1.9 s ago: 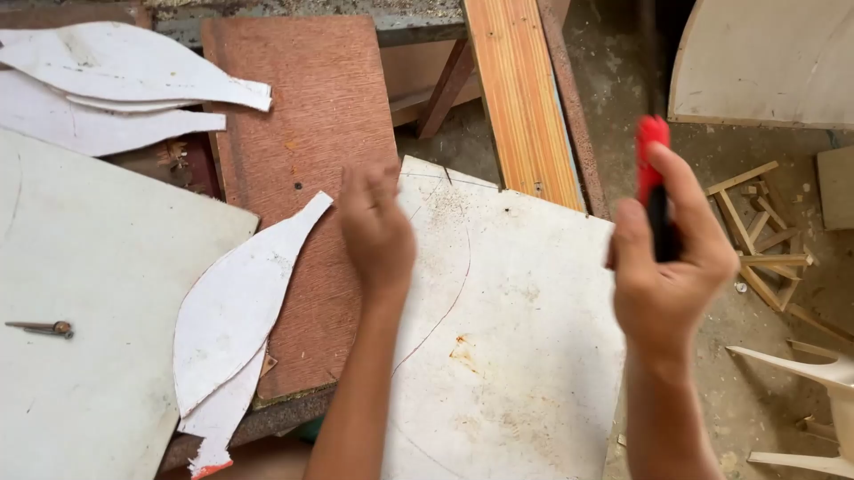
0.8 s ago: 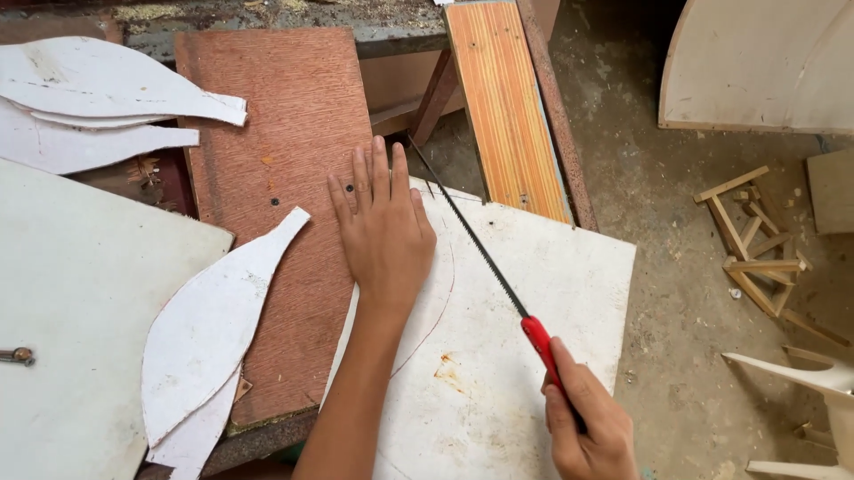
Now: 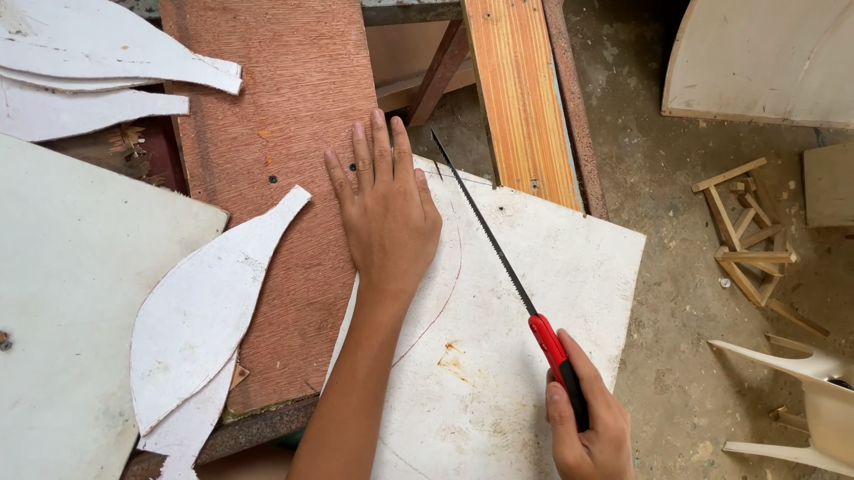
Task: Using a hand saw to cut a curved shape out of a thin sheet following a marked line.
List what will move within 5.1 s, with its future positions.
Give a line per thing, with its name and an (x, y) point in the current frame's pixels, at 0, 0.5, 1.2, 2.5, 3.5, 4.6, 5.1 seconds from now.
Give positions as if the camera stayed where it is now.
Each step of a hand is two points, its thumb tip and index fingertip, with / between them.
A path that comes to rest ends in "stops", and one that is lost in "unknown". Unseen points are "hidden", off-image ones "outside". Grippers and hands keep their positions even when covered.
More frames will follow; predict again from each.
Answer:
hand saw with red and black handle: (519, 288) (499, 294) (519, 339) (517, 318) (514, 317) (526, 342) (533, 364)
left hand: (418, 170)/(397, 117) (410, 173)/(444, 183) (478, 243)/(475, 222) (430, 192)/(425, 138) (430, 190)/(424, 137) stops
right hand: (557, 391)/(564, 337) (530, 372)/(519, 378) (504, 300)/(485, 309) (503, 296)/(493, 257) (502, 299)/(491, 269) (512, 324)/(503, 285) (516, 451)/(542, 422)

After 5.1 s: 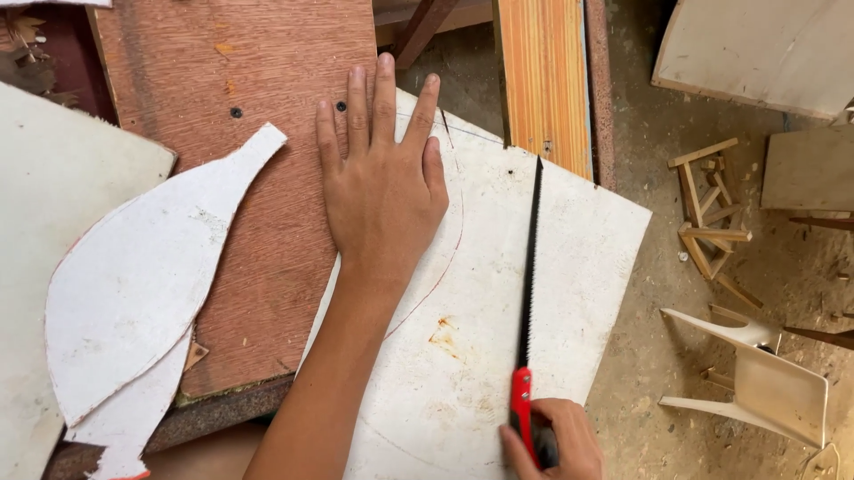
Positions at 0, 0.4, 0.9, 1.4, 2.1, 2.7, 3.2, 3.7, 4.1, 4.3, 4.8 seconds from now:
hand saw with red and black handle: (524, 341) (526, 262) (517, 265) (528, 282) (548, 312) (536, 301) (538, 310) (538, 315) (490, 221) (523, 295) (504, 254)
left hand: (433, 137)/(432, 70) (422, 131)/(380, 58) (421, 133)/(403, 58) stops
right hand: (502, 429)/(531, 401) (566, 365)/(576, 325) (543, 368)/(560, 325) (564, 387)/(575, 341) (593, 418)/(596, 367) (573, 405)/(581, 358) (575, 413)/(583, 367) (568, 413)/(577, 365) (515, 323)/(521, 262) (555, 398)/(561, 347) (528, 358)/(536, 300)

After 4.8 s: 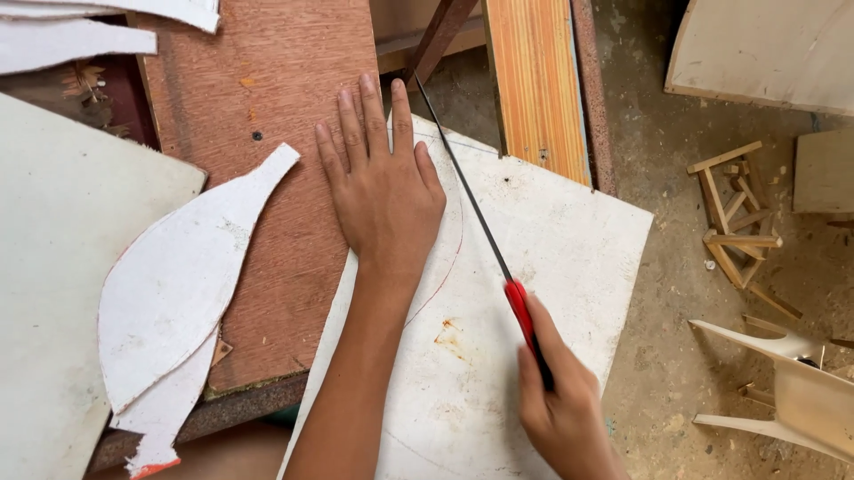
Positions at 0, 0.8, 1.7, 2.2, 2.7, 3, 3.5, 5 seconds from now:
hand saw with red and black handle: (498, 255) (529, 307) (486, 231) (501, 258) (519, 289) (504, 254) (489, 233) (534, 309)
right hand: (523, 353)/(529, 297) (557, 402)/(563, 355) (513, 326)/(515, 266) (527, 350)/(530, 293) (544, 388)/(554, 334) (533, 353)/(535, 295) (514, 326)/(519, 268) (566, 410)/(574, 357)

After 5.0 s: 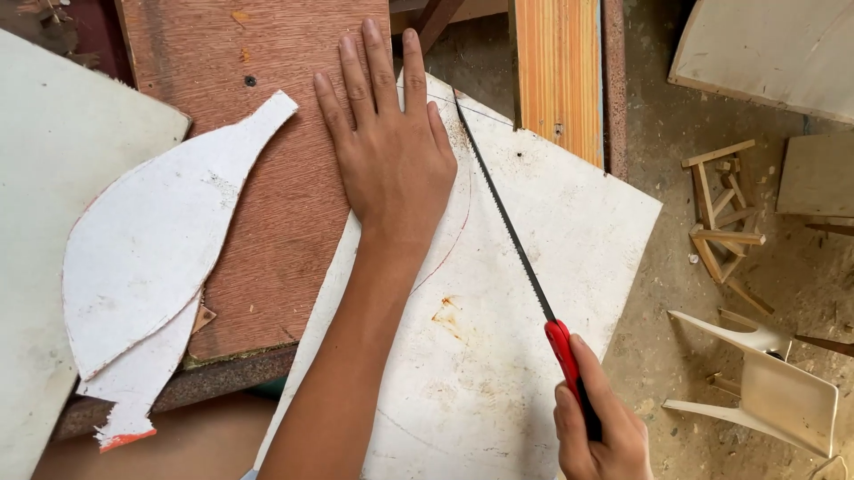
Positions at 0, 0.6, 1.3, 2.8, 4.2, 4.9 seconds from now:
hand saw with red and black handle: (538, 291) (541, 295) (502, 201) (547, 288) (513, 212) (486, 139)
left hand: (432, 100)/(409, 26) (433, 101)/(409, 28) (443, 101)/(433, 38) (454, 106)/(448, 35) (452, 103)/(441, 54) (450, 102)/(439, 61)
right hand: (564, 395)/(576, 342) (567, 398)/(577, 346) (518, 300)/(531, 239) (586, 380)/(588, 340) (535, 320)/(544, 251) (504, 232)/(509, 165)

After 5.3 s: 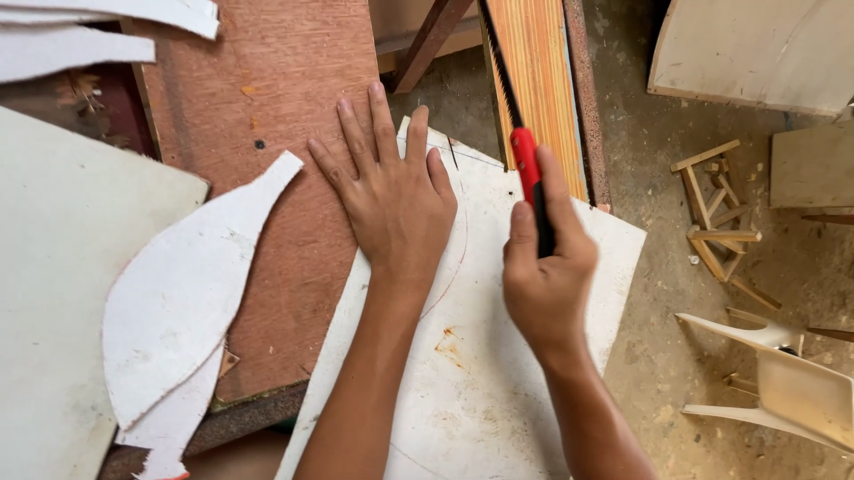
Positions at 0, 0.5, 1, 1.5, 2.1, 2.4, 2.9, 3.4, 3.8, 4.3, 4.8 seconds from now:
hand saw with red and black handle: (515, 115) (533, 282) (554, 303) (546, 344) (532, 335) (524, 320) (533, 334) (528, 318) (534, 330) (535, 351) (538, 367)
right hand: (519, 209)/(544, 150) (564, 389)/(577, 338) (588, 407)/(600, 364) (581, 452)/(589, 400) (561, 438)/(570, 394) (549, 417)/(559, 378) (561, 431)/(565, 387) (550, 411)/(561, 365) (561, 427)/(568, 386) (565, 449)/(571, 408) (565, 467)/(575, 425)

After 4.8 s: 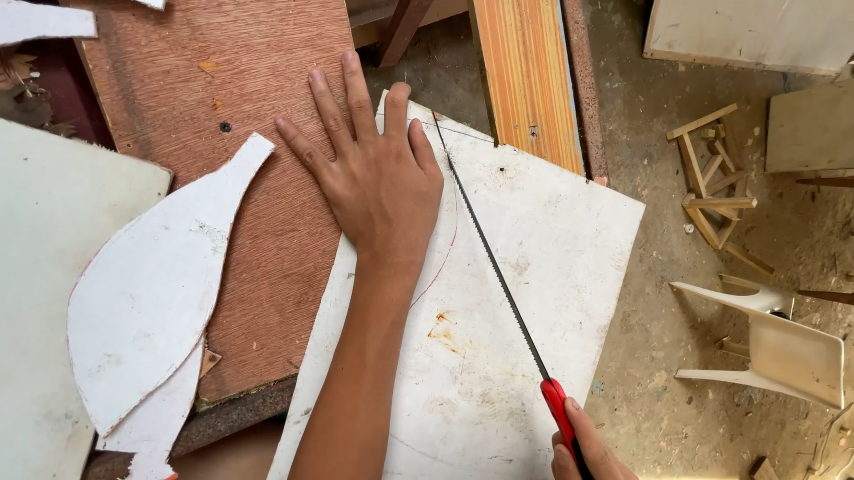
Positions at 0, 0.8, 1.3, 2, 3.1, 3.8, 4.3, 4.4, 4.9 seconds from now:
hand saw with red and black handle: (532, 348) (514, 287) (514, 292) (525, 309) (515, 284) (527, 310) (529, 314) (510, 275) (510, 274)
right hand: (562, 447)/(571, 405) (538, 384)/(549, 336) (540, 388)/(546, 336) (557, 406)/(565, 358) (541, 376)/(545, 322) (561, 400)/(563, 355) (564, 405)/(563, 356) (535, 365)/(538, 308) (534, 370)/(540, 312)

